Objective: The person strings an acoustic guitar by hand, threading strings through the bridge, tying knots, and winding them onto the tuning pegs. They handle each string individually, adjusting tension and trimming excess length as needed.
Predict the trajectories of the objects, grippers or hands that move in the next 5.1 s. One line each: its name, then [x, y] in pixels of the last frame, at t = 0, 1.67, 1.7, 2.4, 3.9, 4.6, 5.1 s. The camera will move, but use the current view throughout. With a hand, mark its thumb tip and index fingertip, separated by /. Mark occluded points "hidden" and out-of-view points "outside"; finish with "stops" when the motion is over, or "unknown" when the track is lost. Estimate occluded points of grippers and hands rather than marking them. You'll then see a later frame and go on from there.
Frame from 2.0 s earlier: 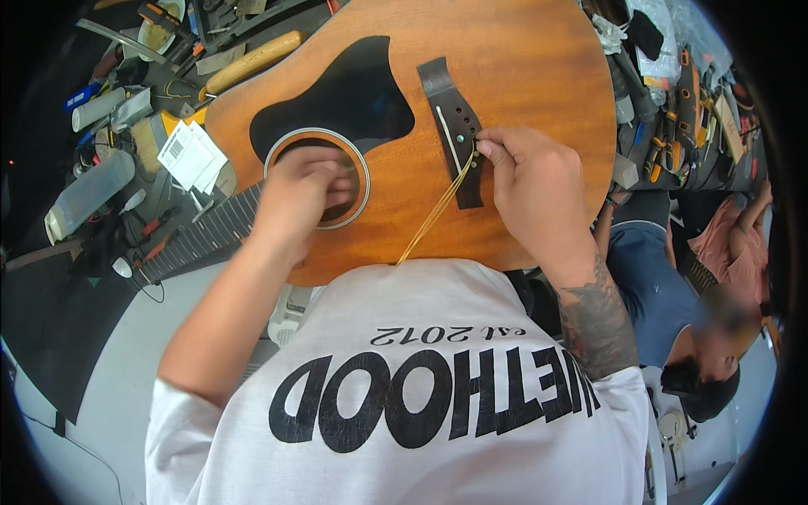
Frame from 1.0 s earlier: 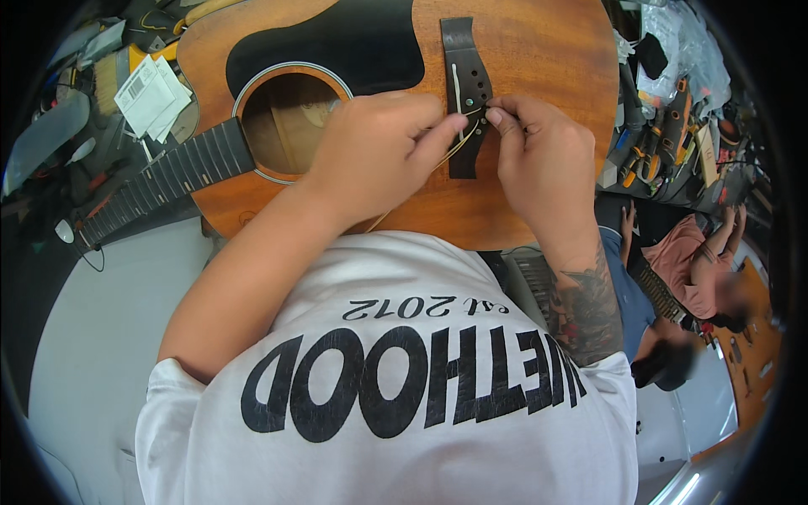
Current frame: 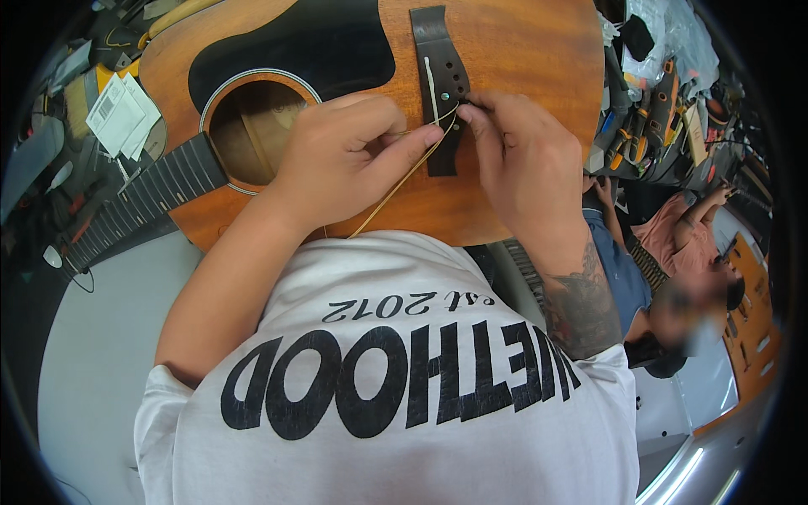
bronze guitar string: [441, 119] [394, 252] [396, 261] [439, 400] [398, 431] [376, 420] [358, 417]
black bridge pin: [461, 104] [484, 269] [480, 279] [480, 391] hidden hidden hidden
left hand: [435, 138]/[388, 148] [376, 290]/[346, 275] [378, 299]/[352, 278] [383, 403]/[413, 430] [377, 436]/[387, 450] [353, 428]/[368, 440] [377, 426]/[373, 421]
right hand: [475, 116]/[478, 105] [489, 252]/[506, 241] [485, 261]/[503, 256] [493, 388]/[497, 386] [409, 447]/[404, 429] [380, 436]/[377, 417] [385, 433]/[378, 427]

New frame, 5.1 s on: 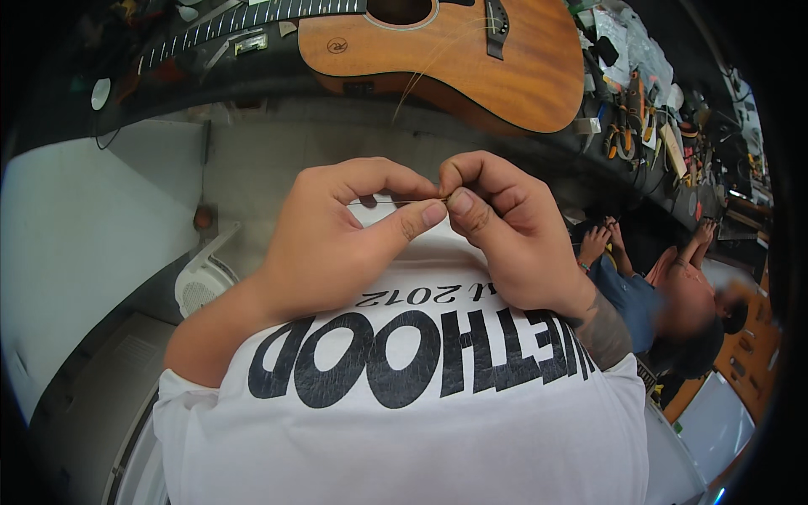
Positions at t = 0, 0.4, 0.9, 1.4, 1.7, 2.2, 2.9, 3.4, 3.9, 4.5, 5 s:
bronze guitar string: [401, 202] [438, 210] [449, 215] [517, 154] [516, 69] [484, 6] outside outside outside outside outside
black bridge pin: hidden hidden hidden hidden hidden [540, 78] [523, 44] [516, 42] [511, 39] stops
bunch of black bridge pins: hidden hidden hidden hidden hidden [544, 81] [551, 60] [544, 60] [537, 60] [530, 63] [528, 63]
left hand: [429, 222]/[428, 200] [424, 221]/[426, 205] [432, 224]/[437, 204] [489, 169]/[499, 152] [487, 76]/[506, 61] [450, 7]/outside [470, 14]/[487, 13] [470, 24]/[498, 27] [474, 23]/[499, 26] [476, 24]/[497, 29] [465, 26]/[489, 31]
right hand: [451, 200]/[438, 200] [450, 211]/[440, 209] [463, 218]/[449, 213] [541, 150]/[521, 152] [540, 74]/[516, 75] [533, 71]/[526, 68] [524, 46]/[531, 42] [520, 43]/[524, 43] [519, 45]/[521, 41] [514, 54]/[515, 41] [514, 55]/[515, 39]

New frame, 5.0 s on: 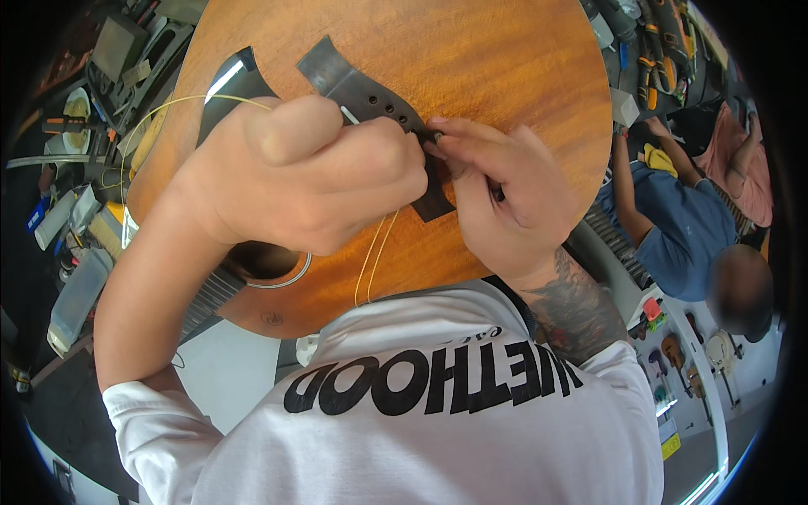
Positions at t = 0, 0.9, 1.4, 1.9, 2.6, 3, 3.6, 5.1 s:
bronze guitar string: [196, 97] [190, 112] [193, 80] [132, 121] [128, 141] [123, 142] [120, 161] hidden
black bridge pin: [429, 135] [423, 132] [426, 128] hidden hidden hidden hidden [432, 111]
bunch of black bridge pins: [496, 191] hidden hidden [506, 174] hidden hidden hidden hidden
left hand: [347, 162]/[389, 151] [366, 143]/[360, 171] [364, 154]/[393, 153] [377, 141]/[403, 135] [381, 137]/[401, 132] [381, 136]/[397, 133] [391, 128]/[411, 126] [393, 127]/[360, 123]
right hand: [463, 158]/[447, 140] [454, 160]/[438, 135] [460, 160]/[441, 130] [450, 142]/[448, 128] [452, 141]/[446, 135] [449, 140]/[454, 140] [458, 129]/[449, 126] [452, 112]/[446, 104]

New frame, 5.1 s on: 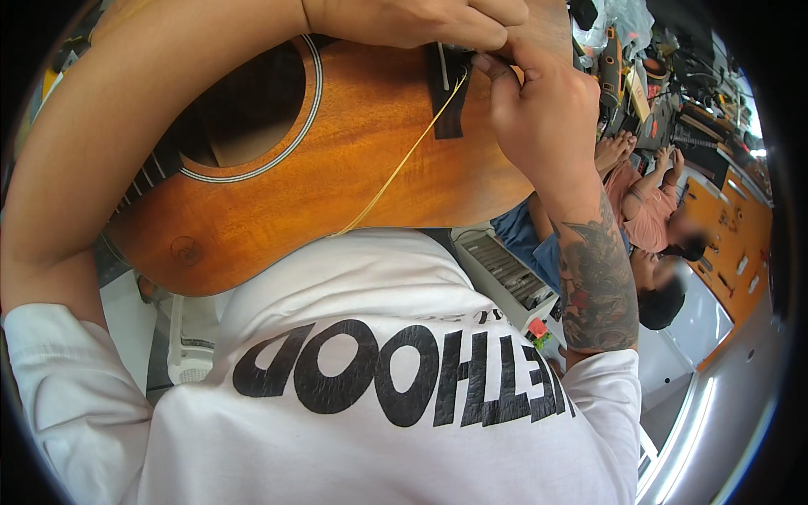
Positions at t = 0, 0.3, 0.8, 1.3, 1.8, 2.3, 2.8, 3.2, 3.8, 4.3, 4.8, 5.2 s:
bronze guitar string: hidden hidden hidden hidden hidden hidden hidden [462, 53] [215, 52] [224, 40] [244, 20] [244, 18]
black bridge pin: [477, 56] [476, 57] [474, 58] [470, 58] [471, 56] [471, 56] [468, 57] [465, 59] [464, 66] hidden hidden hidden
left hand: [475, 40]/[461, 23] [476, 44]/[460, 27] [476, 41]/[460, 27] [475, 39]/[456, 27] [470, 34]/[455, 28] [473, 40]/[459, 31] [468, 50]/[452, 34] [412, 51]/[444, 45] [425, 95]/[376, 100] [416, 81]/[365, 97] [398, 67]/[350, 86] [388, 55]/[349, 77]
right hand: [496, 60]/[490, 55] [490, 56]/[492, 59] [488, 59]/[490, 47] [493, 61]/[491, 53] [493, 64]/[490, 48] [498, 62]/[493, 55] [492, 60]/[493, 57] [480, 59]/[479, 62] [480, 70]/[479, 70] [459, 83]/[467, 96] [434, 80]/[449, 83] [422, 67]/[441, 72]

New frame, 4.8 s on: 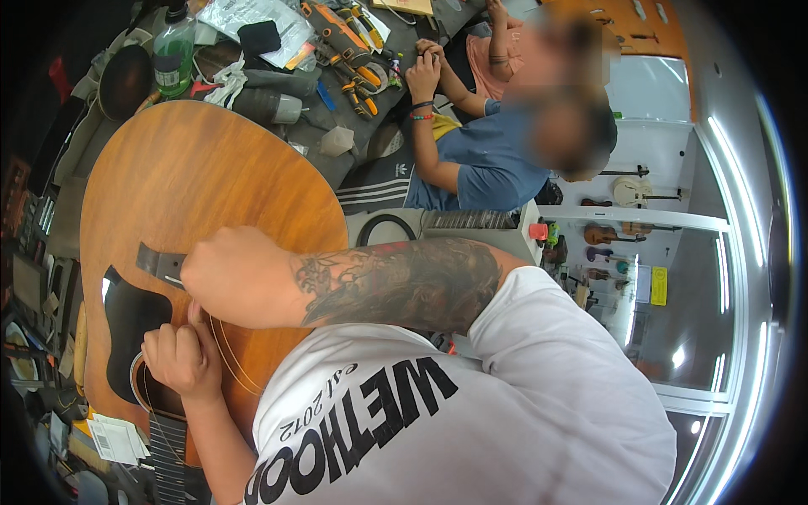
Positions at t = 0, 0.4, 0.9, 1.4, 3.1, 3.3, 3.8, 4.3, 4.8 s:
bronze guitar string: [139, 379] [138, 377] [145, 383] [214, 313] hidden hidden hidden hidden [368, 406]
left hand: [196, 300]/[192, 344] [186, 302]/[187, 341] [193, 293]/[189, 328] [198, 317]/[188, 361] [455, 415]/[445, 406] [446, 407]/[441, 401] [423, 420]/[417, 417] [393, 437]/[389, 434] [368, 411]/[365, 409]
right hand: [210, 294]/[218, 280] [200, 294]/[210, 277] [214, 271]/[218, 259] [326, 254]/[329, 259] [487, 388]/[475, 391] [472, 411]/[462, 407] [446, 422]/[437, 415] [410, 437]/[400, 429] [410, 365]/[395, 366]

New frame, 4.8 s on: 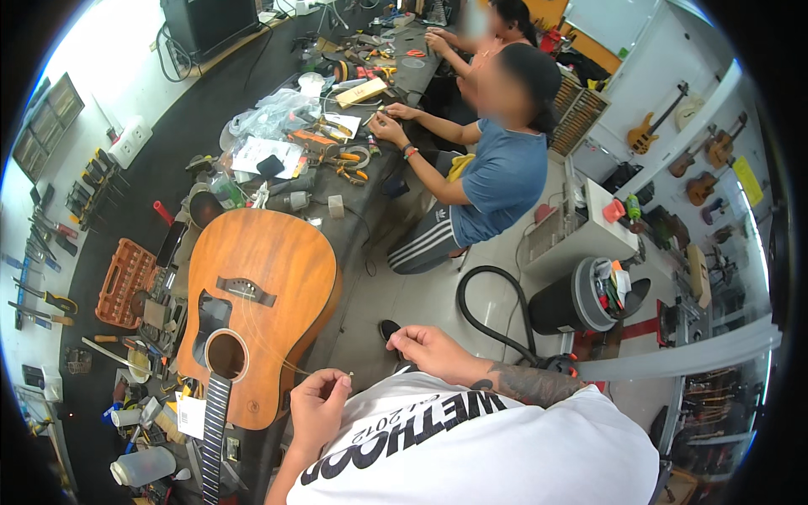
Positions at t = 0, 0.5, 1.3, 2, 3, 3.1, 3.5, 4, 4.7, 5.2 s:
bronze guitar string: [347, 376] [353, 308] [325, 327] [338, 322] [332, 333] [330, 331] [330, 328] [329, 334] [335, 348] [338, 338]
left hand: [345, 379]/[346, 381] [348, 315]/[345, 319] [322, 331]/[319, 331] [334, 327]/[335, 328] [328, 340]/[325, 343] [326, 339]/[324, 342] [327, 335]/[325, 339] [328, 339]/[326, 343] [335, 353]/[334, 357] [339, 342]/[338, 346]
right hand: [391, 344]/[388, 352] [359, 303]/[361, 309] [328, 324]/[332, 329] [341, 315]/[342, 323] [341, 320]/[342, 324] [336, 322]/[337, 327] [339, 323]/[340, 329] [336, 327]/[337, 334] [340, 345]/[347, 347] [341, 335]/[349, 338]

